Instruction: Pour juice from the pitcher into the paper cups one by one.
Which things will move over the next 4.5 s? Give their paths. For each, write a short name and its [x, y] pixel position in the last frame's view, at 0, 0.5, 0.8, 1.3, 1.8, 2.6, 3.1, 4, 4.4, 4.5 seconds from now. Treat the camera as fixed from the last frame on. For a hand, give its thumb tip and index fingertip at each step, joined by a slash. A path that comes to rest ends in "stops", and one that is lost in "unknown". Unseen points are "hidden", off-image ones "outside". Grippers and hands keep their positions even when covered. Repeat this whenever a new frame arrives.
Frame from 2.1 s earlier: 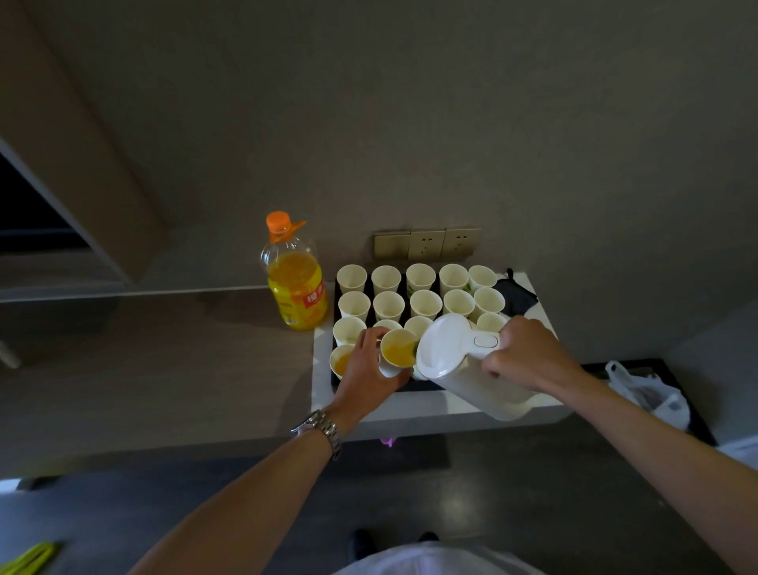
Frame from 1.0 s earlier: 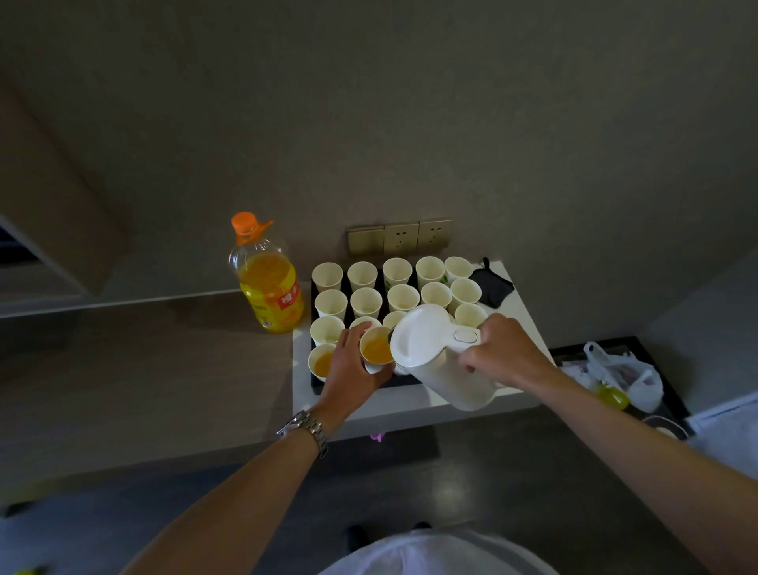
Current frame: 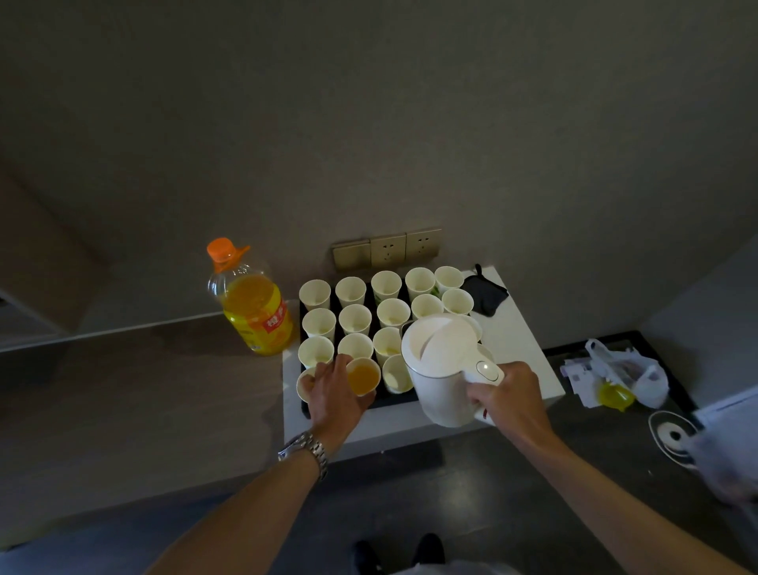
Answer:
white pitcher: [445, 369] [456, 375] [461, 376] [469, 383] [465, 393] [452, 391] [451, 395] [454, 402] [451, 399] [449, 394]
left hand: [374, 390]/[350, 362] [377, 395]/[352, 366] [381, 400]/[350, 359] [401, 388]/[389, 352] [396, 395]/[387, 359] [426, 429]/[425, 382] [431, 425]/[429, 388] [429, 427]/[430, 395] [429, 423]/[429, 392] [432, 418]/[428, 386]
right hand: [463, 386]/[474, 374] [474, 393]/[486, 383] [478, 395]/[490, 384] [486, 406]/[496, 402] [483, 415]/[493, 413] [465, 402]/[481, 391] [459, 393]/[475, 393] [454, 394]/[469, 393] [457, 397]/[475, 393] [460, 397]/[474, 392]

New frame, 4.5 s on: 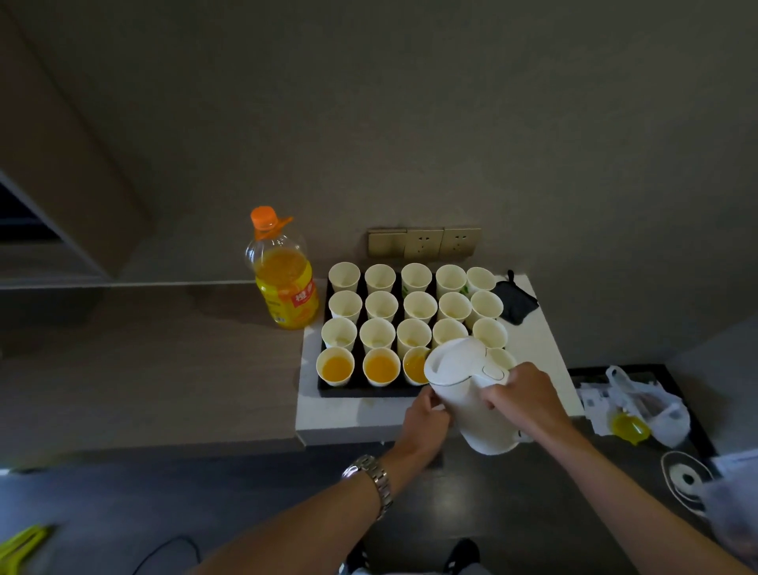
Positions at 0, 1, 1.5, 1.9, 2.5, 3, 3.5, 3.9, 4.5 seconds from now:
white pitcher: [470, 395] [533, 391] [542, 396] [549, 393] [548, 392] [546, 391] [541, 382] [541, 374] [571, 382]
left hand: [449, 415]/[448, 383] [518, 410]/[501, 377] [522, 417]/[515, 389] [520, 413]/[528, 390] [522, 412]/[517, 383] [519, 408]/[512, 383] [516, 404]/[514, 377] [517, 394]/[509, 363] [539, 398]/[528, 369]
right hand: [483, 399]/[498, 396] [549, 401]/[559, 384] [549, 395]/[561, 387] [548, 384]/[564, 383] [548, 382]/[567, 377] [540, 377]/[558, 377] [546, 375]/[573, 372] [561, 378]/[582, 379] [596, 390]/[617, 395]

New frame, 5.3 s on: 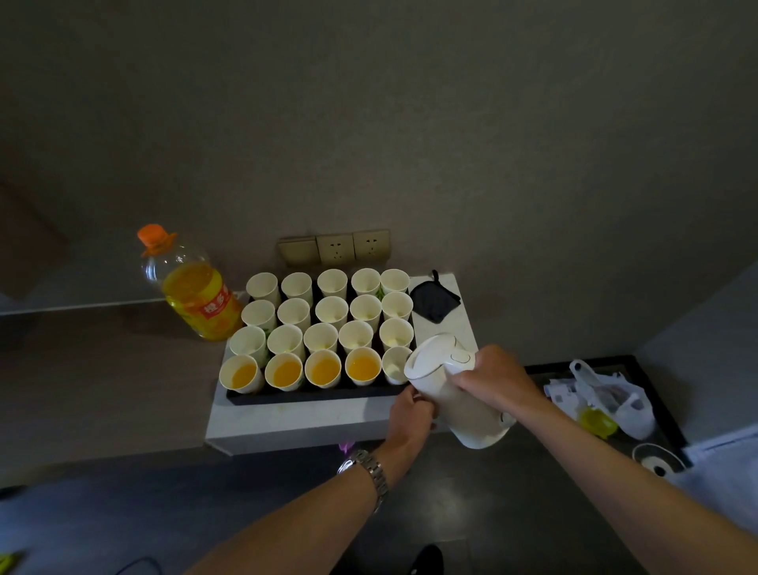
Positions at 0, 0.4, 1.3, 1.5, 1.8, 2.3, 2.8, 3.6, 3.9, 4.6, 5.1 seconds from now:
white pitcher: [455, 391] [455, 391] [453, 386] [450, 378] [448, 363] [451, 337] [453, 325] [451, 328] [453, 334] [454, 336] [448, 328]
left hand: [428, 406]/[429, 383] [429, 408]/[429, 386] [429, 406]/[430, 384] [427, 397]/[428, 373] [427, 386]/[427, 360] [433, 364]/[434, 338] [437, 354]/[434, 333] [435, 357]/[439, 335] [435, 358]/[435, 338] [437, 359]/[436, 340] [431, 357]/[434, 336]
right hand: [451, 377]/[469, 385] [447, 372]/[467, 373] [450, 369]/[464, 372] [448, 364]/[462, 367] [457, 357]/[473, 355] [462, 335]/[475, 331] [466, 329]/[476, 325] [456, 322]/[468, 324] [455, 323]/[465, 318] stops

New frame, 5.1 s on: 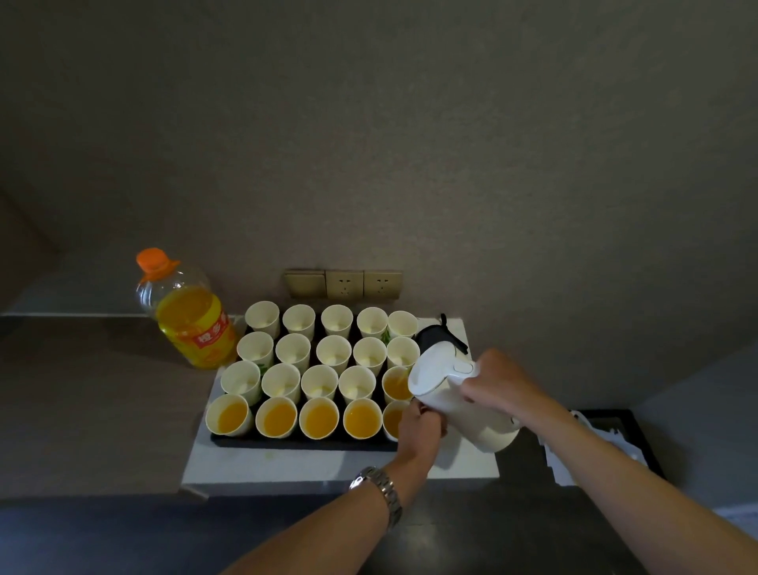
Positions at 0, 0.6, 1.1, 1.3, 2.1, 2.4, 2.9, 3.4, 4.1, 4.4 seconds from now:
white pitcher: [461, 396] [437, 366] [412, 366] [409, 368] [413, 380] [415, 383] [416, 385] [410, 381] [381, 372] [366, 369]
left hand: [438, 423]/[443, 400] [416, 395]/[418, 367] [397, 400]/[397, 378] [395, 402]/[393, 379] [399, 411]/[402, 388] [400, 414]/[406, 393] [401, 415]/[405, 394] [396, 409]/[397, 388] [366, 401]/[365, 374] [351, 400]/[352, 376]
right hand: [472, 392]/[481, 387] [450, 372]/[460, 369] [424, 366]/[438, 361] [419, 363]/[433, 361] [413, 364]/[424, 358] [413, 364]/[423, 359] [416, 368]/[423, 361] [405, 368]/[416, 360] [383, 362]/[394, 359] [367, 359]/[381, 356]

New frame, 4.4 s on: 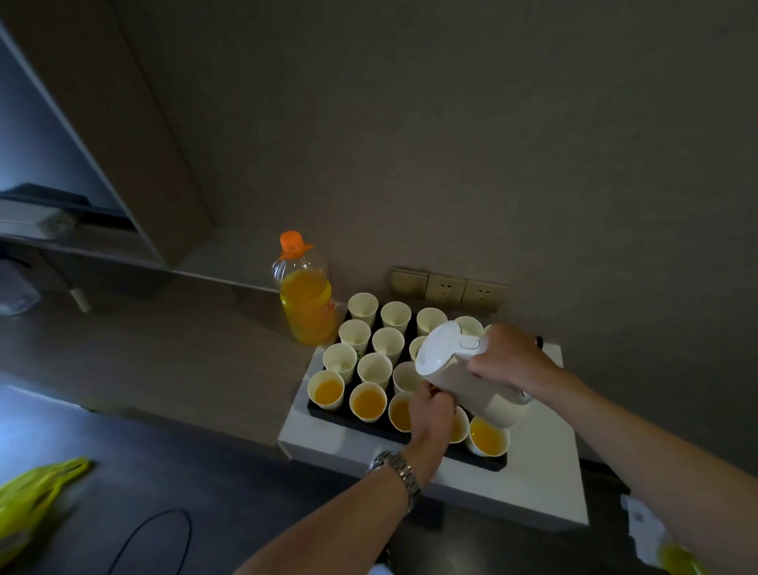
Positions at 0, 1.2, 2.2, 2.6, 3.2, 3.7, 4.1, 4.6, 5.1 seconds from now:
white pitcher: [469, 375] [460, 377] [460, 379] [453, 363] [425, 352] [414, 356] [415, 360] [419, 364] [420, 365]
left hand: [449, 402]/[452, 379] [440, 400]/[446, 383] [443, 401]/[448, 384] [436, 390]/[436, 363] [410, 383]/[414, 363] [401, 383]/[401, 362] [404, 386]/[406, 369] [408, 387]/[410, 371] [412, 390]/[414, 374]
right hand: [474, 364]/[489, 364] [455, 357]/[466, 351] [459, 361]/[470, 354] [454, 354]/[465, 343] [426, 345]/[437, 339] [415, 343]/[422, 333] [410, 343]/[417, 336] [405, 341]/[413, 335] [403, 344]/[413, 337]

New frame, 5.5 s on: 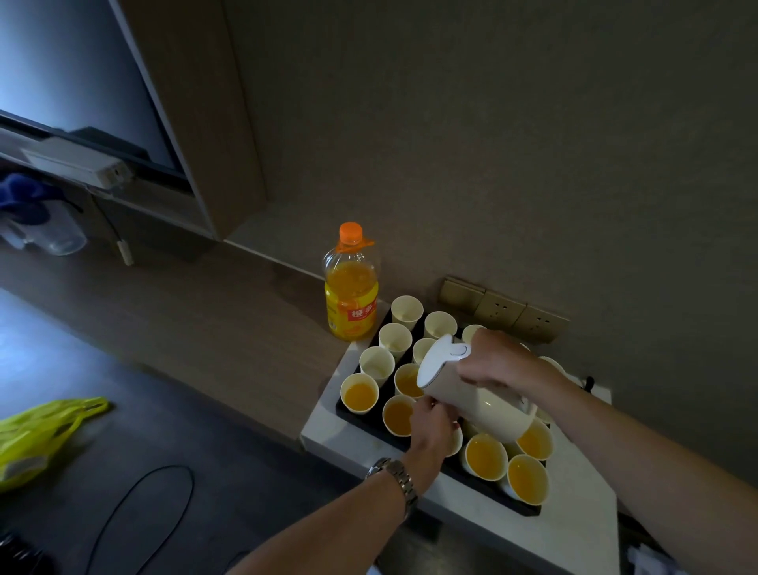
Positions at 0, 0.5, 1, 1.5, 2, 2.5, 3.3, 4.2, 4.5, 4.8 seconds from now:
white pitcher: [471, 390] [464, 375] [438, 359] [424, 357] [428, 360] [430, 359] [428, 360] [425, 350] [434, 349] [431, 337]
left hand: [451, 415]/[460, 400] [441, 407]/[446, 387] [423, 388]/[426, 369] [407, 381]/[411, 362] [420, 381]/[424, 375] [422, 383]/[423, 372] [426, 388]/[426, 378] [412, 374]/[415, 363] [418, 372]/[424, 361] [414, 364]/[417, 341]
right hand: [467, 367]/[478, 363] [470, 367]/[478, 357] [442, 350]/[452, 341] [419, 335]/[427, 330] [413, 334]/[419, 331] [413, 337]/[417, 334] [409, 342]/[411, 338] [410, 322]/[420, 321] [427, 328]/[434, 303] [420, 324]/[431, 306]

